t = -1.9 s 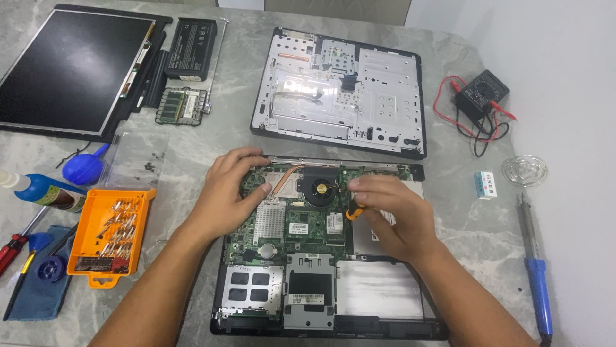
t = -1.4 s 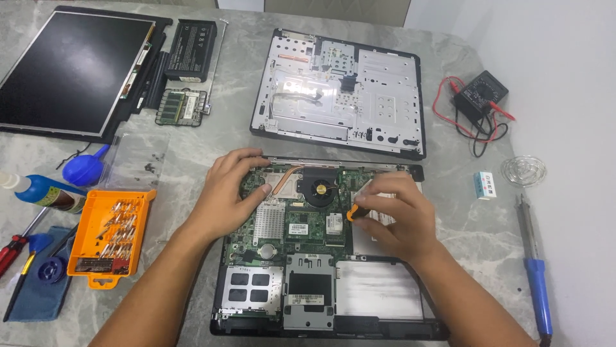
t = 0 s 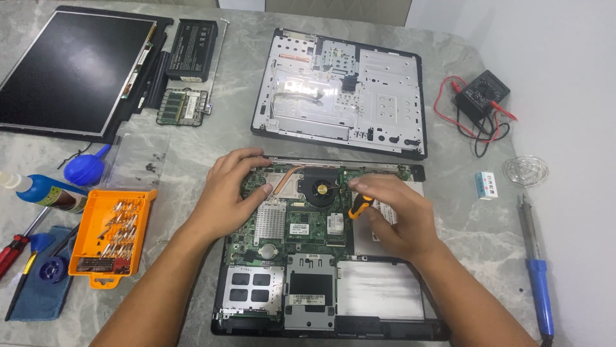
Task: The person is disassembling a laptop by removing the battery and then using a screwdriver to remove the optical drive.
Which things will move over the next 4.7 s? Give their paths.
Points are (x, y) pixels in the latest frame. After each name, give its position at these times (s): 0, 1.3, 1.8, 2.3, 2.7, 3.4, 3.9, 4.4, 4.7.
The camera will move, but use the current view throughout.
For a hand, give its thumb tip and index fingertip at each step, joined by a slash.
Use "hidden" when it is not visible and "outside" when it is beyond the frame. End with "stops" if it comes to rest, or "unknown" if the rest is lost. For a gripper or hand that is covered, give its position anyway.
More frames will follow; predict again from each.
orange and black screwdriver: (359, 205) (359, 204) (357, 210) (359, 204) (361, 201) (362, 200) (381, 192) (420, 170) (420, 171)
left hand: (269, 188)/(270, 163) (269, 188)/(270, 163) (269, 189)/(270, 163) (268, 189)/(270, 163) (269, 187)/(269, 163) (269, 187)/(270, 163) (279, 195)/(286, 183) (341, 221)/(342, 218) (342, 215)/(340, 220)
right hand: (357, 206)/(353, 188) (361, 206)/(358, 188) (357, 212)/(360, 196) (357, 206)/(361, 188) (359, 204)/(360, 185) (358, 204)/(363, 183) (386, 188)/(399, 169) (438, 158)/(445, 142) (436, 161)/(444, 145)

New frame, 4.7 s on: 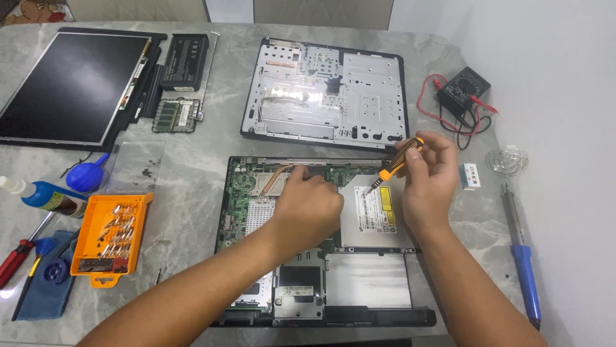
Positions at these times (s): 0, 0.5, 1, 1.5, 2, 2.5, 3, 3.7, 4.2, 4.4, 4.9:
orange and black screwdriver: (398, 162) (394, 165) (397, 163) (410, 166) (430, 207) (435, 210) (462, 217) (456, 226) (381, 178) (326, 175) (251, 150)
silver optical drive: (373, 211) (373, 211) (373, 211) (373, 211) (376, 210) (381, 209) (395, 207) (382, 189) (296, 178) (280, 185) (217, 144)
left hand: (329, 208)/(326, 213) (331, 214)/(331, 205) (331, 212)/(332, 208) (329, 211)/(330, 206) (326, 211)/(330, 207) (345, 235)/(347, 194) (364, 242)/(372, 190) (342, 228)/(334, 180) (229, 170)/(248, 156) (214, 159)/(233, 155) (157, 159)/(150, 138)
right hand: (412, 151)/(419, 136) (409, 152)/(415, 137) (410, 149)/(416, 135) (419, 147)/(418, 130) (397, 216)/(424, 202) (402, 222)/(424, 214) (421, 219)/(440, 222) (421, 207)/(450, 215) (348, 172)/(367, 179) (295, 188)/(312, 181) (222, 165)/(242, 158)

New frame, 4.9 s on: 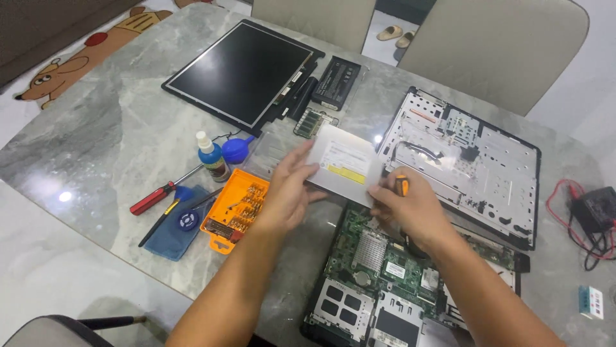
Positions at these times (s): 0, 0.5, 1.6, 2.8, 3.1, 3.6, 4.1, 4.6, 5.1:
orange and black screwdriver: (401, 191) (339, 255) (483, 287) (521, 210) (521, 193) (526, 189) (526, 191) (566, 272) (568, 325)
silver optical drive: (345, 165) (316, 163) (338, 184) (325, 172) (337, 181) (350, 160) (354, 157) (350, 162) (354, 178)
silver laptop cover panel with black rim: (460, 162) (460, 162) (460, 162) (460, 152) (462, 139) (467, 135) stops
left hand: (316, 165)/(308, 142) (296, 153)/(294, 135) (330, 187)/(321, 165) (350, 211)/(353, 178) (357, 223)/(365, 191) (359, 198)/(381, 172) (362, 195)/(383, 168) (360, 199)/(378, 175) (334, 209)/(376, 160)
right hand: (368, 193)/(388, 194) (321, 278)/(334, 257) (448, 286)/(464, 288) (482, 220)/(519, 197) (483, 204)/(513, 198) (490, 199)/(518, 195) (491, 200)/(519, 193) (525, 268)/(556, 280) (526, 316)/(561, 332)

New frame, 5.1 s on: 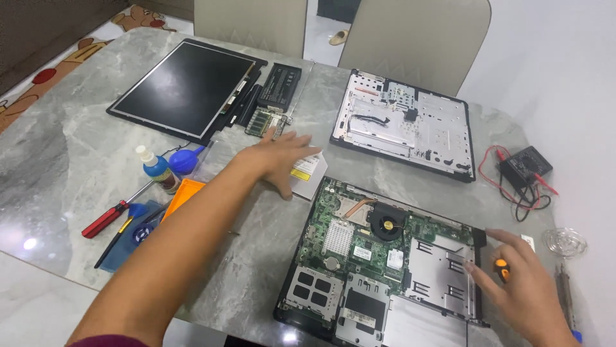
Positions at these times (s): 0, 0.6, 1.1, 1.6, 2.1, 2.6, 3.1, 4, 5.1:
orange and black screwdriver: (501, 269) (499, 277) (501, 281) (502, 287) (505, 296) (506, 299) (502, 296) (494, 291) (399, 249)
silver optical drive: (301, 170) (297, 172) (302, 168) (286, 152) (276, 95) (284, 89) (284, 90) (280, 82) (280, 82)
left hand: (286, 201)/(320, 151) (291, 197)/(321, 154) (297, 201)/(328, 147) (298, 162)/(315, 131) (273, 122)/(302, 78) (281, 108)/(306, 74) (278, 108)/(305, 74) (363, 201)/(366, 183) (337, 182)/(339, 176)
right hand: (469, 268)/(498, 276) (467, 274)/(493, 283) (467, 277)/(492, 289) (466, 282)/(495, 295) (470, 289)/(496, 300) (470, 291)/(497, 309) unknown

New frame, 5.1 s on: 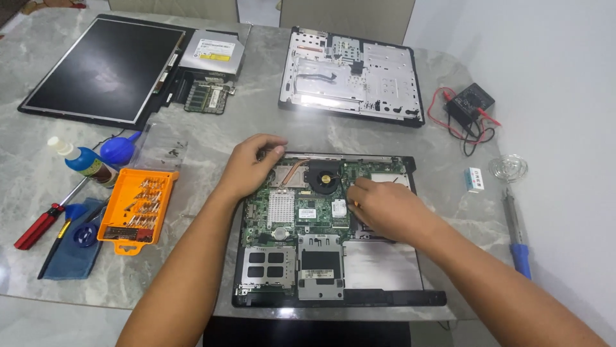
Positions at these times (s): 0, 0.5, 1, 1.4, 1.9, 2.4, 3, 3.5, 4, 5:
orange and black screwdriver: (354, 203) (356, 203) (355, 203) (355, 204) (369, 202) (369, 196) (220, 130) (176, 124) (185, 122) (198, 98)
left hand: (284, 147)/(287, 142) (284, 149)/(287, 143) (284, 150)/(287, 143) (285, 150)/(288, 143) (284, 152)/(287, 145) (283, 152)/(287, 146) (271, 154)/(274, 144) (269, 151)/(265, 169) (272, 156)/(269, 167) (280, 159)/(277, 161)
right hand: (360, 205)/(355, 200) (360, 208)/(355, 202) (360, 207)/(355, 202) (360, 209)/(353, 201) (364, 210)/(359, 199) (362, 202)/(360, 196) (210, 140)/(211, 137) (168, 135)/(172, 133) (179, 133)/(180, 131) (180, 101)/(176, 95)

